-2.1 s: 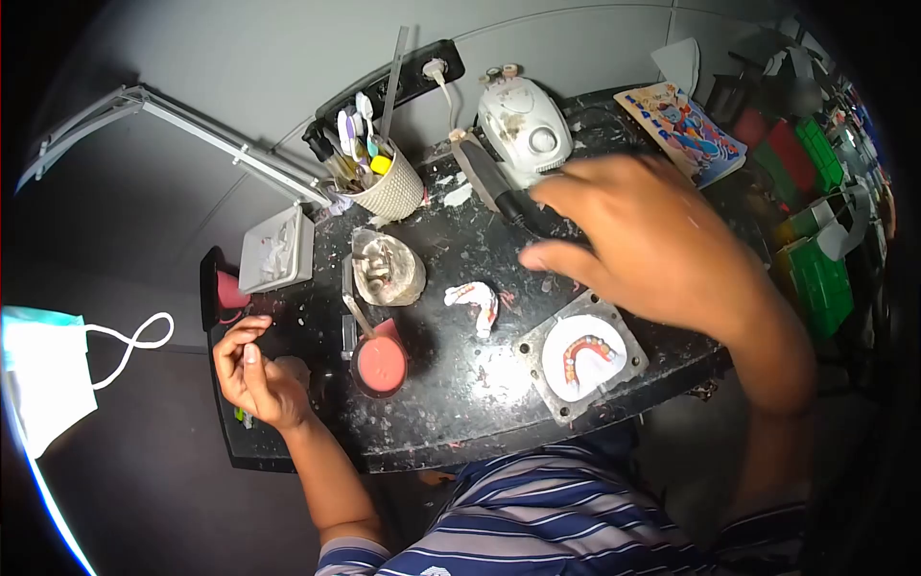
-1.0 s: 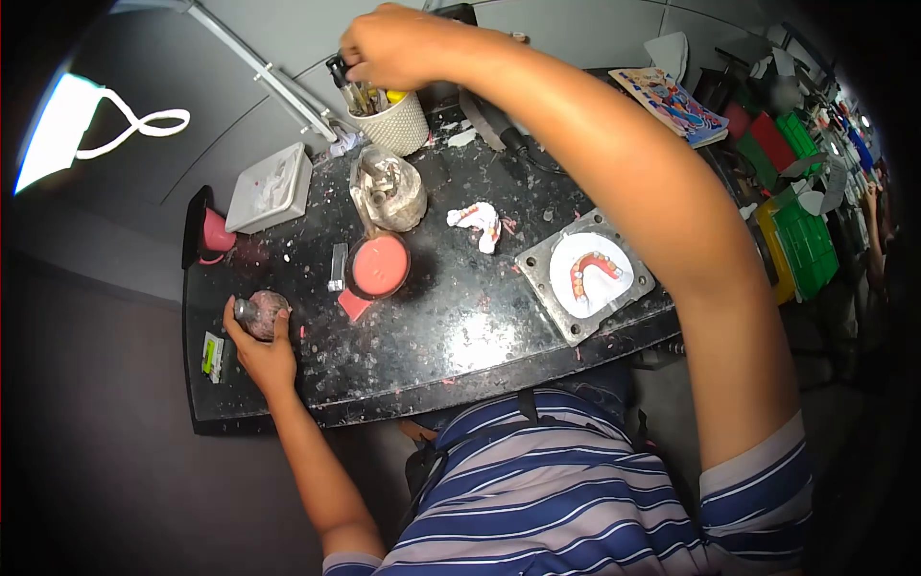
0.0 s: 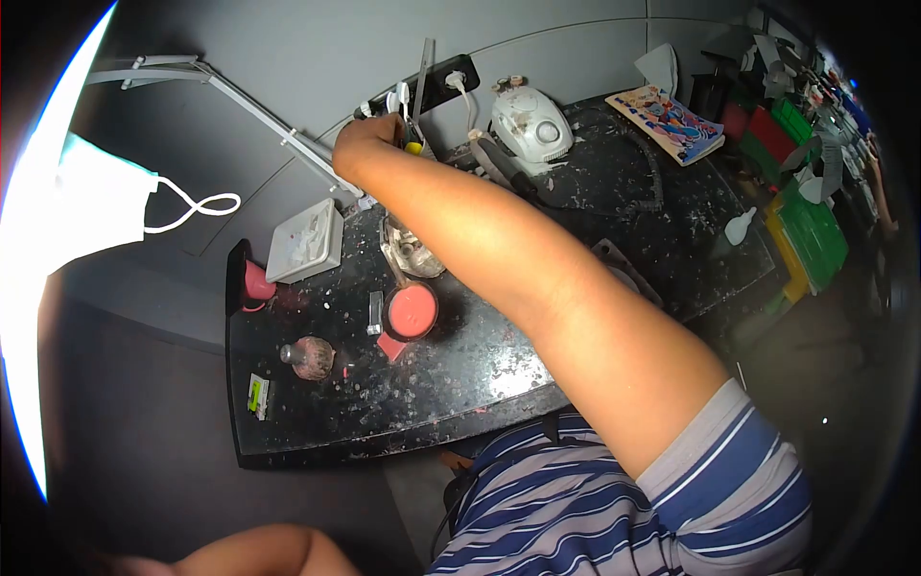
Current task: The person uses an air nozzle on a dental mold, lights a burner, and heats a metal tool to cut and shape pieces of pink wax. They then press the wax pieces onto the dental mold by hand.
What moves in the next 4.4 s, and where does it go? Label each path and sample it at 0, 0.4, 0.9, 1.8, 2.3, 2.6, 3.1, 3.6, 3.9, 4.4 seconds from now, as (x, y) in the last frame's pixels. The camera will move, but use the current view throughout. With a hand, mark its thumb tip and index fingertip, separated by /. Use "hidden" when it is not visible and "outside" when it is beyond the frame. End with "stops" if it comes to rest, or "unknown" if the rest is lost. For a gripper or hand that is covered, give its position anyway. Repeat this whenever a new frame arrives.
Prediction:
red lighter: hidden hidden hidden hidden (452, 108) (559, 113) (596, 154) (599, 175) (599, 182) (595, 189)
white woven cup of brushes and tools: (422, 151) (422, 151) (422, 151) (422, 151) (422, 151) (422, 151) (422, 151) (422, 151) (417, 170) (413, 173)
white swing-arm desk lamp: (79, 209) (64, 214) (61, 211) hidden (27, 241) (53, 226) stops
right hand: (371, 170)/(370, 159) (374, 178)/(375, 162) (368, 171)/(367, 155) (351, 126)/(345, 122) (452, 69)/(448, 55) (569, 75)/(562, 65) (603, 114)/(594, 105) (598, 132)/(591, 120) (595, 143)/(586, 128) (584, 150)/(578, 137)

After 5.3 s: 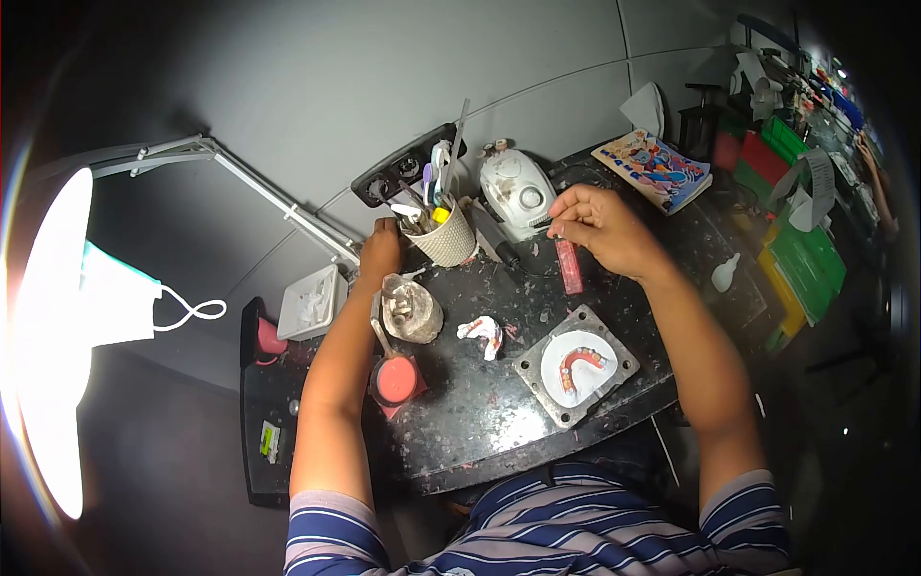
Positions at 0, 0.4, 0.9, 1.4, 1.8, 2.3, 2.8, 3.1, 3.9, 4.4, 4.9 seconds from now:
red lighter: (567, 264) (567, 269) (568, 268) (573, 267) (573, 271) (563, 289) (560, 298) (560, 298) (565, 293) (592, 270) (568, 338)
small dark tool: hidden hidden hidden hidden (332, 303) (309, 310) stops
left hand: (398, 239)/(390, 225) (393, 237)/(390, 226) (385, 225)/(381, 213) (394, 240)/(377, 233) (337, 286)/(327, 280) (286, 292)/(280, 294) (257, 306)/(237, 312) (261, 308)/(243, 306) (262, 304)/(234, 302) (239, 385)/(243, 385) (340, 423)/(298, 411)
right hand: (557, 229)/(551, 217) (553, 234)/(548, 222) (557, 232)/(550, 221) (559, 232)/(552, 221) (558, 234)/(551, 225) (547, 250)/(539, 241) (543, 260)/(536, 252) (544, 262)/(536, 254) (549, 255)/(541, 246) (568, 223)/(552, 228) (549, 326)/(530, 317)

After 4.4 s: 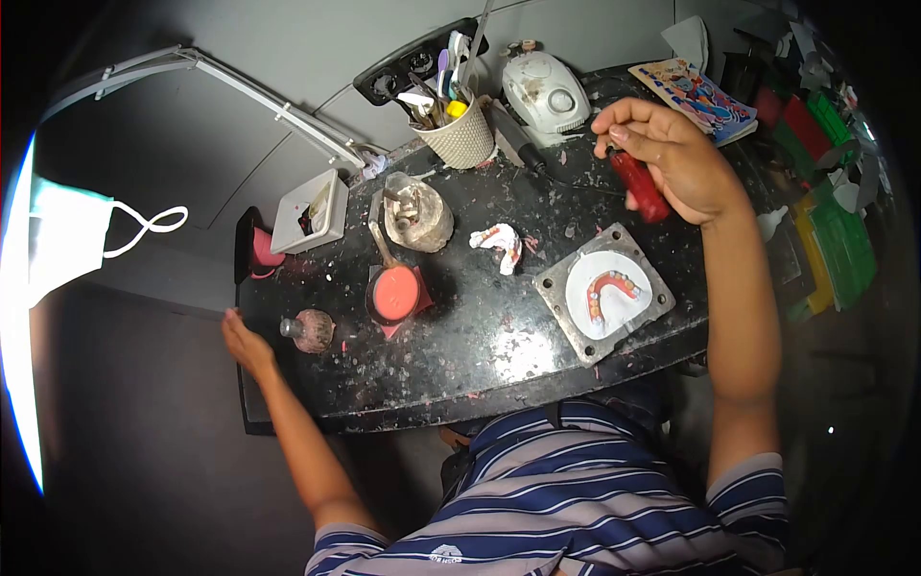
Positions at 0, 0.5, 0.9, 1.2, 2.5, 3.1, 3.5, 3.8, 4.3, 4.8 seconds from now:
red lighter: (638, 184) (612, 290) hidden hidden (470, 326) hidden hidden hidden (625, 297) (714, 345)
round glass alcohol burner: (312, 331) (316, 340) (473, 353) (474, 357) (473, 330) (474, 327) (473, 331) (475, 327) (452, 315) (446, 314)
small gray burner cap: (289, 327) (296, 330) (451, 353) (456, 352) (709, 266) stops
left hand: (227, 308)/(234, 308) (334, 343)/(290, 332) (496, 377)/(450, 330) (500, 376)/(455, 330) (507, 359)/(445, 309) (507, 358)/(442, 309) (506, 358)/(440, 309) (506, 358)/(441, 309) (481, 338)/(421, 307) (398, 333)/(365, 307)
right hand: (613, 126)/(593, 130) (585, 241)/(562, 228) (463, 377)/(472, 333) (449, 366)/(461, 337) (476, 309)/(514, 303) (464, 300)/(504, 308) (462, 303)/(505, 310) (464, 297)/(502, 300) (630, 259)/(630, 242) (703, 339)/(719, 326)

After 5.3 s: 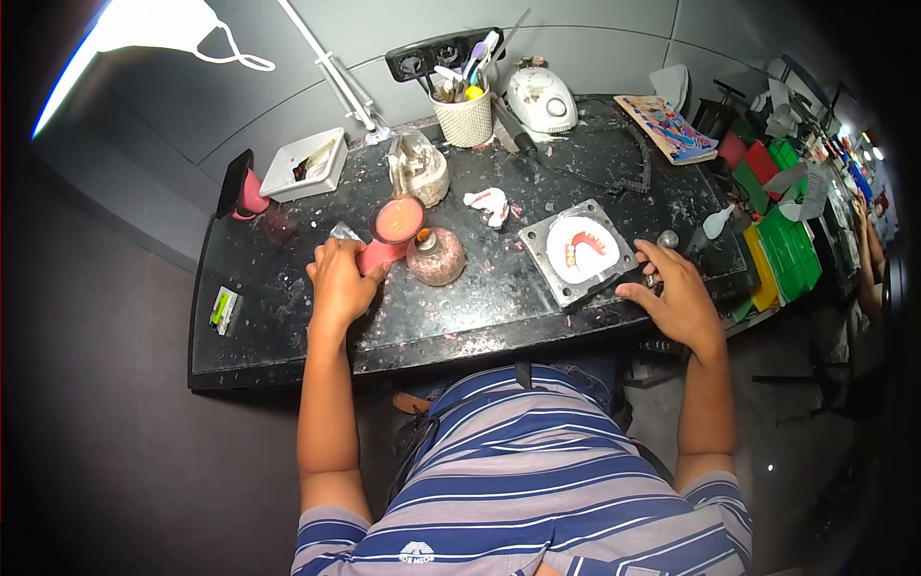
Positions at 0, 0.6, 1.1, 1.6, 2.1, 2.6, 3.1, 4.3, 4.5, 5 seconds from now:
dental mold in square metal flask: (580, 252) (579, 252) (571, 252) (560, 255) (549, 256) stops
rectangular pink wax sheet: (380, 256) (374, 258) (384, 246) (381, 252) (370, 249) (323, 269) (474, 311) (462, 315) stops
left hand: (382, 270)/(361, 251) (389, 258)/(367, 209) (401, 239)/(378, 202) (364, 247)/(353, 222) (372, 269)/(356, 236) (324, 291)/(300, 261) (463, 335)/(458, 303) (458, 335)/(449, 310) stops
right hand: (620, 291)/(638, 244) (605, 294)/(627, 240) (594, 293)/(620, 248) (583, 294)/(609, 247) (574, 295)/(600, 248) (581, 295)/(601, 252) (607, 329)/(623, 276) (645, 355)/(651, 305) (592, 279)/(596, 240) (430, 86)/(429, 88)

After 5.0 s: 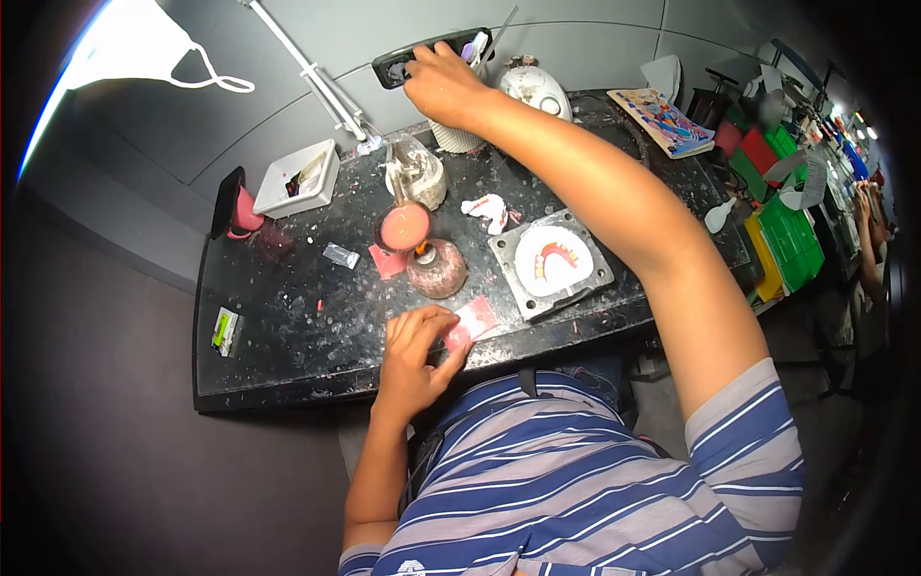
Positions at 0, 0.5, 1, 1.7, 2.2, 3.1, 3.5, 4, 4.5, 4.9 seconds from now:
dental mold in square metal flask: (551, 264) (551, 264) (551, 264) (551, 264) (551, 264) (551, 264) (548, 264) (563, 251) (441, 375) (497, 323)
flat metal wax knife: hidden (428, 52) (437, 82) (637, 209) (627, 208) (593, 219) (602, 229) (614, 246) (628, 267) (628, 267)
right hand: (419, 92)/(419, 95) (431, 16)/(442, 14) (458, 9)/(454, 19) (644, 185)/(656, 185) (618, 204)/(624, 200) (595, 228)/(604, 219) (564, 319)/(535, 206) (570, 294)/(552, 201) (461, 437)/(436, 298) (502, 376)/(503, 262)

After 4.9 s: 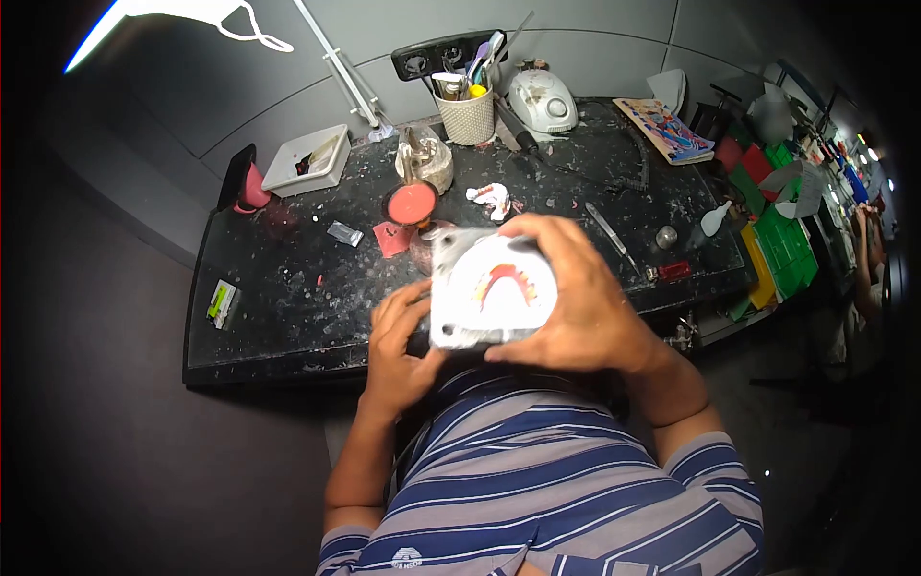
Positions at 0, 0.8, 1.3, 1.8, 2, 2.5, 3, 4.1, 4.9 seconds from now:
dental mold in square metal flask: (498, 289) (557, 235) stops
rectangular pink wax sheet: hidden (475, 307) (476, 314) (474, 310) (482, 320) (580, 254) (613, 246) (586, 251) (473, 238)
left hand: (455, 338)/(436, 297) (459, 317)/(453, 298) (453, 317)/(446, 302) (452, 316)/(444, 295) (456, 326)/(444, 305) (463, 328)/(452, 316) (441, 320)/(429, 310) (423, 314)/(413, 306) (431, 304)/(414, 272)
right hand: (500, 347)/(507, 232) (545, 280)/(570, 193) (490, 316)/(476, 293) (490, 332)/(485, 292) (499, 344)/(496, 306) (592, 277)/(584, 231) (615, 264)/(627, 235) (592, 268)/(603, 238) (483, 259)/(492, 224)

